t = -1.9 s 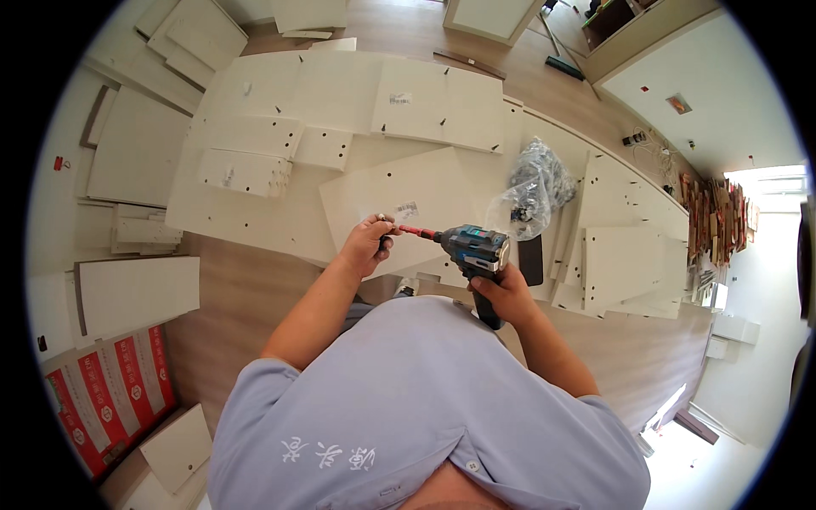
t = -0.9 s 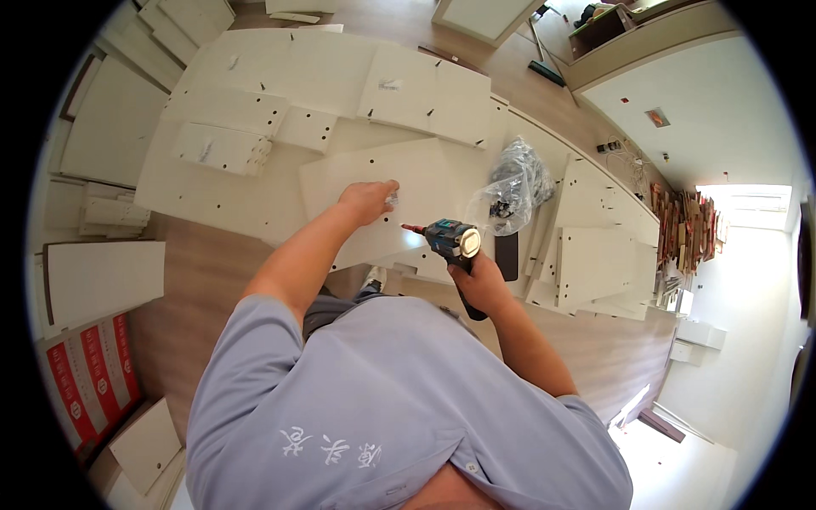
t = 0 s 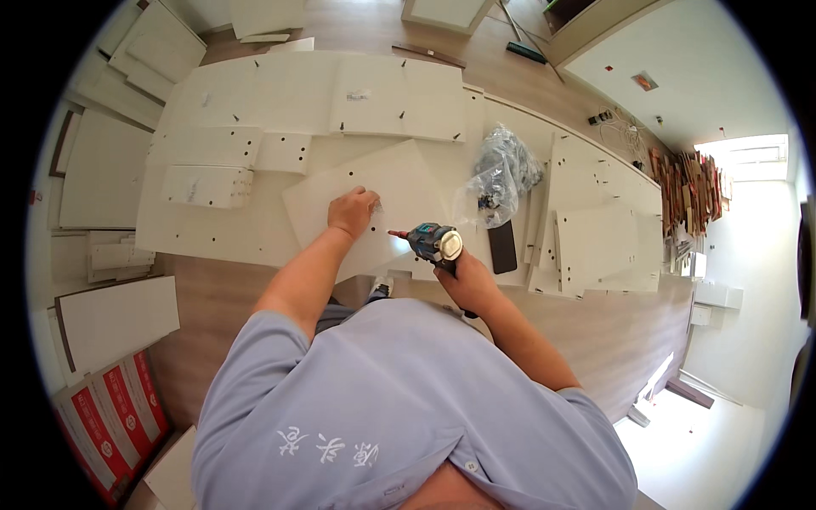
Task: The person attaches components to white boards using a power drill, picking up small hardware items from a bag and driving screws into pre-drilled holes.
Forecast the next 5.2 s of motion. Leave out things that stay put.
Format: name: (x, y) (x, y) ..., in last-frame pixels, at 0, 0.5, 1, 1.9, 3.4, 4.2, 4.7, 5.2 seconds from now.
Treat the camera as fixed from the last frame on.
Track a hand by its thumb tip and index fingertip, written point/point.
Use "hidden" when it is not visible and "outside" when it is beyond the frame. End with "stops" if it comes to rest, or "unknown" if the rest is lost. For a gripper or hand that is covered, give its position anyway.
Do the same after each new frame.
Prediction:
cordless power drill: (435, 245) (434, 243) (424, 232) (393, 222) (419, 222) (365, 143) (360, 148) (432, 218)
small printed label: (376, 205) (372, 205) (362, 202) (317, 208) (313, 220) stops
left hand: (371, 204)/(373, 201) (370, 204)/(373, 200) (363, 191)/(363, 193) (323, 212)/(320, 200) (337, 208)/(347, 218) (355, 227)/(355, 229) (345, 229)/(348, 228) (342, 231)/(346, 227)
right hand: (439, 272)/(447, 255) (438, 270)/(447, 253) (430, 259)/(435, 239) (411, 242)/(417, 221) (426, 247)/(417, 234) (374, 171)/(383, 154) (376, 170)/(379, 155) (439, 243)/(431, 230)

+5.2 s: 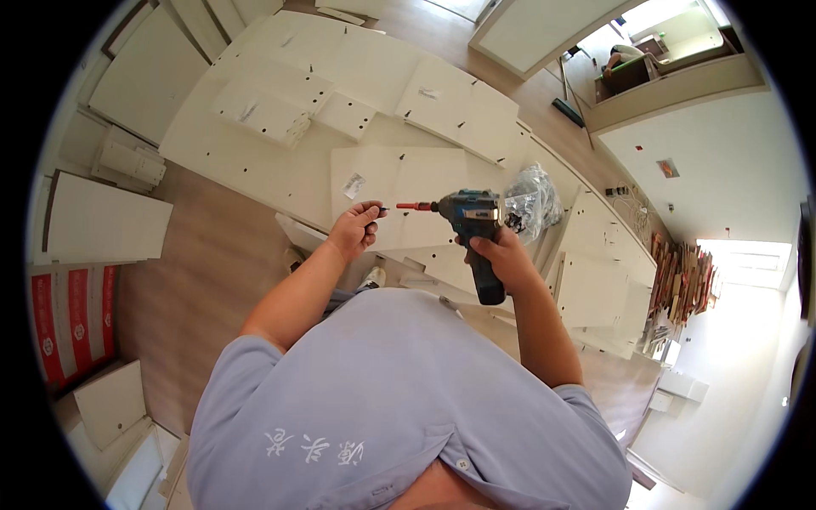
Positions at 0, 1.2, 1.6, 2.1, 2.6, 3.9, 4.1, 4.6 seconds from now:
cordless power drill: (472, 217) (484, 242) (485, 237) (479, 252) (434, 240) (360, 254) (367, 251) (483, 256)
handful of black connector screws: (376, 217) (366, 235) (363, 239) (359, 245) (367, 246) hidden hidden hidden
left hand: (376, 207)/(380, 204) (372, 218)/(379, 219) (375, 219)/(372, 223) (362, 224)/(365, 234) (364, 221)/(374, 237) (345, 235)/(349, 252) (343, 236)/(344, 250) (327, 230)/(323, 246)
right hand: (472, 240)/(466, 227) (485, 266)/(497, 253) (484, 262)/(491, 247) (475, 277)/(473, 263) (437, 270)/(435, 260) (387, 265)/(390, 250) (392, 270)/(396, 252) (468, 279)/(474, 265)

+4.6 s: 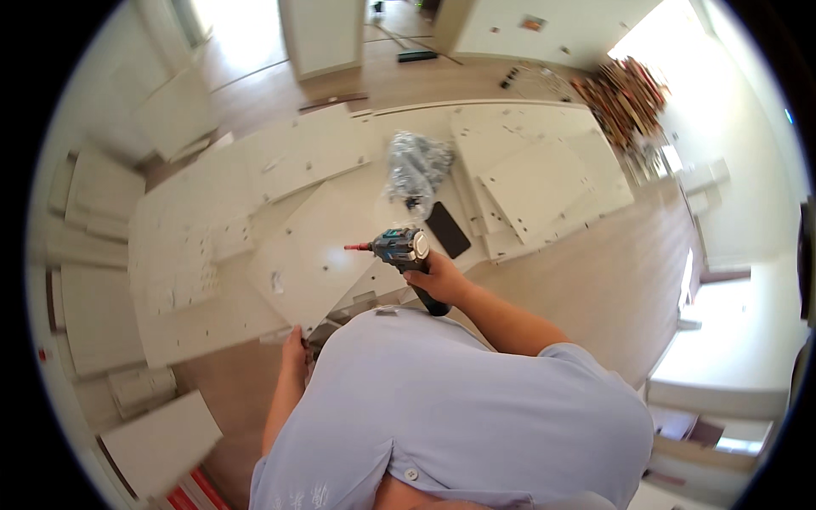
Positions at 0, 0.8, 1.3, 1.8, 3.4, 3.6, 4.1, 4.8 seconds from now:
cordless power drill: (402, 249) (396, 223) (385, 240) (413, 236) (239, 334) (232, 323) (191, 292) (183, 285)
wide white board: (319, 255) (294, 283) (280, 305) (319, 254) (227, 263) stops
small printed label: (277, 282) (245, 299) (235, 330) (279, 273) (301, 269) stops
left hand: (296, 324)/(304, 337) (262, 348)/(267, 346) (265, 380)/(268, 374) (306, 313)/(314, 316) (197, 303)/(204, 298) (197, 302)/(206, 298) (189, 276)/(188, 278) (185, 271)/(184, 265)
right hand: (405, 277)/(403, 261) (397, 249)/(404, 235) (394, 260)/(396, 234) (415, 263)/(413, 247) (244, 365)/(239, 349) (233, 351)/(234, 337) (195, 314)/(202, 297) (185, 306)/(196, 289)

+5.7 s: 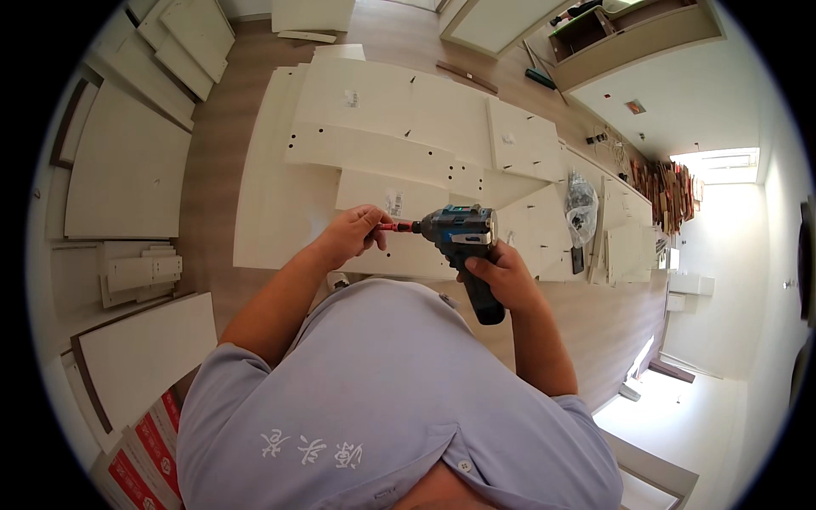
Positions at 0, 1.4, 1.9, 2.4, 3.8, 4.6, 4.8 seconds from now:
cordless power drill: (462, 232) (389, 190) (397, 207) (571, 231) (522, 270) (514, 301) (519, 297)
narrow white board: (393, 196) (389, 191) (391, 196) (356, 209) (519, 219) stops
narrow white board: hidden hidden hidden (416, 201) (416, 201) (398, 201) (391, 200)
left hand: (379, 208)/(389, 225) (362, 180)/(335, 183) (367, 192)/(333, 187) (325, 201)/(316, 212) (503, 238)/(492, 254) (395, 218)/(407, 190) (372, 215)/(391, 193)
right hand: (469, 262)/(461, 245) (403, 218)/(412, 196) (424, 229)/(429, 211) (570, 255)/(570, 238) (542, 296)/(536, 279) (516, 317)/(511, 303) (520, 314)/(515, 300)

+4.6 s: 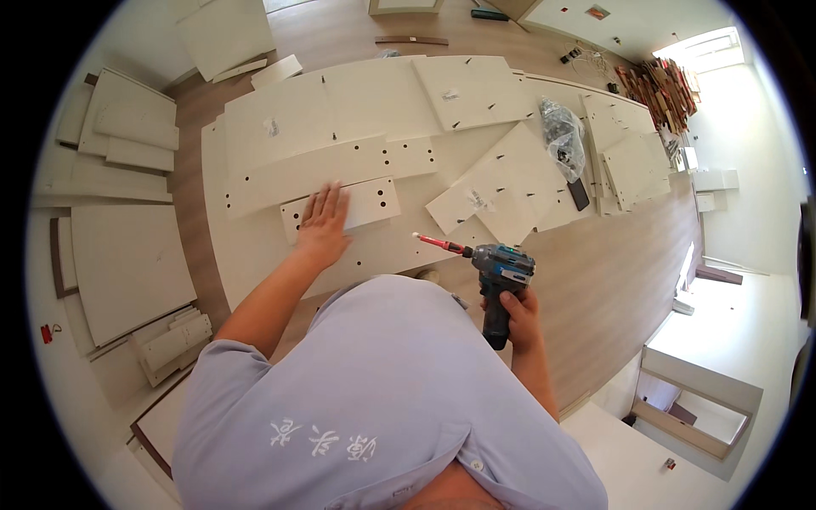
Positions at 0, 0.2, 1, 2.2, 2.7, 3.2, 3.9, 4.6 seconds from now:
cordless power drill: (502, 270) (506, 266) (448, 226) (390, 208) (439, 200) (522, 186) (519, 173) (519, 173)
left hand: (348, 226)/(349, 194) (329, 230)/(338, 201) unknown
right hand: (502, 292)/(495, 276) (504, 289)/(499, 272) (453, 252)/(455, 236) (413, 231)/(424, 211) (454, 234)/(459, 211) (529, 204)/(535, 184) (551, 161)/(549, 158) (541, 151)/(542, 141)

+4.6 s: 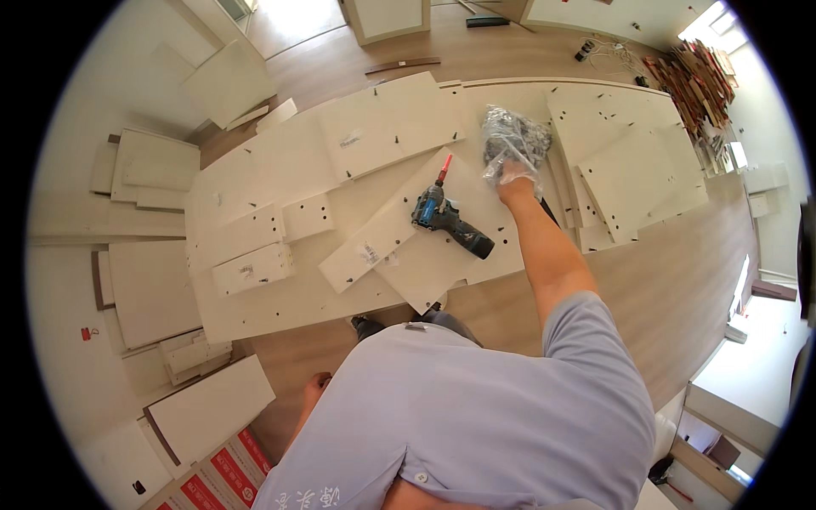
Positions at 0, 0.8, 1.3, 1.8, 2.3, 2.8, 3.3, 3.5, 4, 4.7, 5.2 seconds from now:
cordless power drill: (441, 215) (441, 215) (441, 215) (438, 211) (443, 218) (306, 303) (261, 297) (245, 285) (215, 285) (201, 258) (395, 307)
handful of black connector screws: hidden (506, 190) (418, 252) (365, 271) (309, 297) (262, 291) hidden hidden hidden hidden hidden
left hand: (328, 379)/(327, 373) (343, 324)/(343, 316) (367, 252)/(394, 256) (356, 250)/(368, 250) (300, 273)/(310, 274) (261, 273)/(265, 272) (234, 286)/(245, 287) (223, 279)/(232, 284) (238, 270)/(245, 281) (236, 275)/(244, 283) (258, 293)/(267, 297)
right hand: (500, 176)/(503, 163) (503, 176)/(504, 171) (423, 248)/(417, 234) (451, 242)/(459, 207) (445, 246)/(453, 207) (312, 333)/(303, 307) (266, 322)/(263, 308) (250, 309)/(254, 302) (221, 299)/(223, 284) (211, 286)/(210, 271) (390, 326)/(405, 294)

